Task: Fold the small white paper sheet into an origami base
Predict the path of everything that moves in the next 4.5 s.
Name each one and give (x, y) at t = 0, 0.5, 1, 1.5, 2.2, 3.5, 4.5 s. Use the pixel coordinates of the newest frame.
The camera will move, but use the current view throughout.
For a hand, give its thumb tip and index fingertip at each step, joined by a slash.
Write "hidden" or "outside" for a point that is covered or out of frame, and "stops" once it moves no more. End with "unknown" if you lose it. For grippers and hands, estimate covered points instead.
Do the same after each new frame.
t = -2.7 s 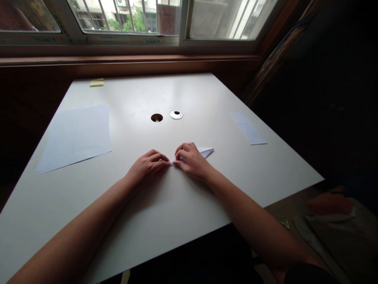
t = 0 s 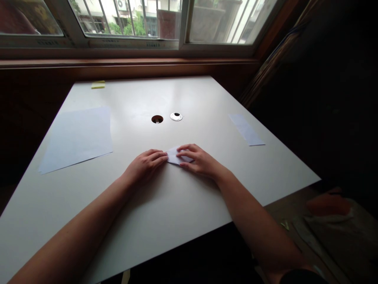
folded white origami paper: (176, 156) (173, 159) (172, 161) (172, 159) (167, 158) (174, 158) (170, 162)
left hand: (162, 163)/(170, 159) (163, 163)/(171, 158) (163, 163)/(171, 158) (162, 164)/(171, 158) (163, 168)/(173, 162) (167, 173)/(176, 163) (160, 159)/(164, 157)

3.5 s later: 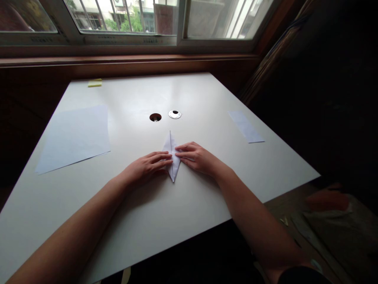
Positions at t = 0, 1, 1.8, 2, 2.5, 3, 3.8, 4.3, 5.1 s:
folded white origami paper: (172, 156) (169, 160) (166, 154) (163, 149) (166, 160) (165, 161) (166, 161) (165, 162) (167, 157)
left hand: (166, 172)/(175, 162) (158, 158)/(163, 155) (157, 158)/(162, 155) (155, 156)/(158, 152) (158, 153)/(147, 132) (154, 148)/(140, 127) (155, 148)/(145, 129) (154, 147)/(144, 129) (150, 142)/(148, 135)
right hand: (182, 159)/(174, 156) (178, 158)/(174, 159) (180, 157)/(172, 153) (175, 162)/(170, 154) (174, 155)/(179, 163) (172, 155)/(174, 161) (172, 156)/(172, 157) (171, 156)/(173, 159) (176, 151)/(178, 153)

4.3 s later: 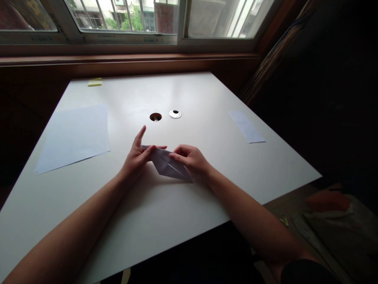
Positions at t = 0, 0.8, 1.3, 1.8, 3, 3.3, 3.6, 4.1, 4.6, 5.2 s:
folded white origami paper: (165, 162) (168, 156) (168, 154) (167, 152) (165, 158) (166, 160) (166, 162) (167, 167) (164, 176) (160, 172)
left hand: (155, 147)/(144, 128) (150, 141)/(149, 134) (164, 151)/(161, 142) (163, 150)/(164, 137) (162, 150)/(164, 139) (162, 152)/(164, 140) (162, 153)/(164, 139) (164, 155)/(165, 141) (165, 152)/(163, 155) (157, 148)/(157, 150)
right hand: (171, 155)/(173, 158) (176, 151)/(179, 153) (176, 149)/(178, 151) (176, 150)/(172, 140) (172, 154)/(169, 143) (171, 154)/(173, 154) (171, 154)/(174, 156) (172, 152)/(176, 157) (167, 161)/(170, 164) (164, 165)/(172, 168)

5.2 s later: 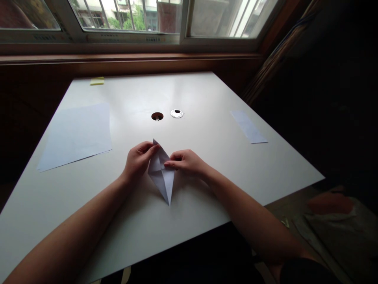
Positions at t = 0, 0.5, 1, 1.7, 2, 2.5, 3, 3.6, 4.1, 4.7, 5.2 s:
folded white origami paper: (161, 171) (161, 167) (160, 170) (165, 161) (162, 159) (164, 159) (163, 169) (162, 171) (163, 170) (174, 159) (174, 152)
left hand: (159, 147)/(158, 150) (154, 144)/(154, 146) (158, 146)/(157, 149) (164, 151)/(162, 148) (162, 149)/(159, 146) (160, 149)/(158, 149) (161, 149)/(157, 147) (159, 146)/(161, 147) (152, 141)/(155, 142) (156, 144)/(155, 144) (157, 150)/(157, 148)
right hand: (166, 164)/(173, 168) (167, 162)/(172, 165) (164, 168)/(168, 168) (168, 159)/(170, 162) (169, 158)/(173, 164) (172, 156)/(177, 161) (170, 167)/(179, 170) (169, 165)/(177, 170) (169, 162)/(173, 166) (177, 149)/(174, 148) (178, 155)/(175, 143)

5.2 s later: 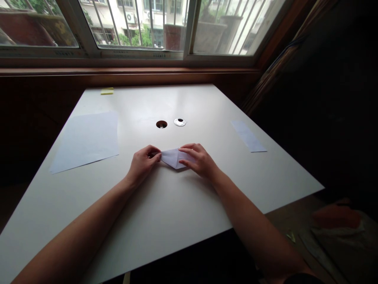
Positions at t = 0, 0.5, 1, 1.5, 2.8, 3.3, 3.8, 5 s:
left hand: (162, 156)/(162, 154) (168, 165)/(172, 161) (167, 168)/(174, 166) (168, 168)/(171, 158) (169, 168)/(173, 155) (168, 165)/(173, 159) stops
right hand: (181, 161)/(179, 150) (179, 163)/(172, 160) (176, 169)/(173, 160) (178, 168)/(172, 161) (189, 161)/(185, 159) (187, 164)/(183, 159) (184, 161)/(180, 162) (185, 164)/(181, 159)

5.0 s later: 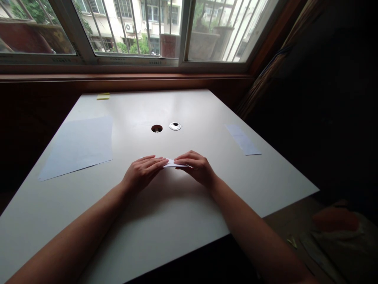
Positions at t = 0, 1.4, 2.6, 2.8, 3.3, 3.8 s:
folded white origami paper: (171, 163) (173, 171) (165, 180) (164, 182) stops
left hand: (161, 170)/(168, 162) (155, 158)/(155, 146) (155, 156)/(153, 149) (156, 157)/(155, 151) (157, 159)/(156, 151) (159, 163)/(158, 151)
right hand: (179, 169)/(175, 163) (179, 159)/(177, 161) (173, 173)/(165, 162) (174, 175)/(164, 161) (174, 176)/(162, 165) (173, 178)/(162, 169)

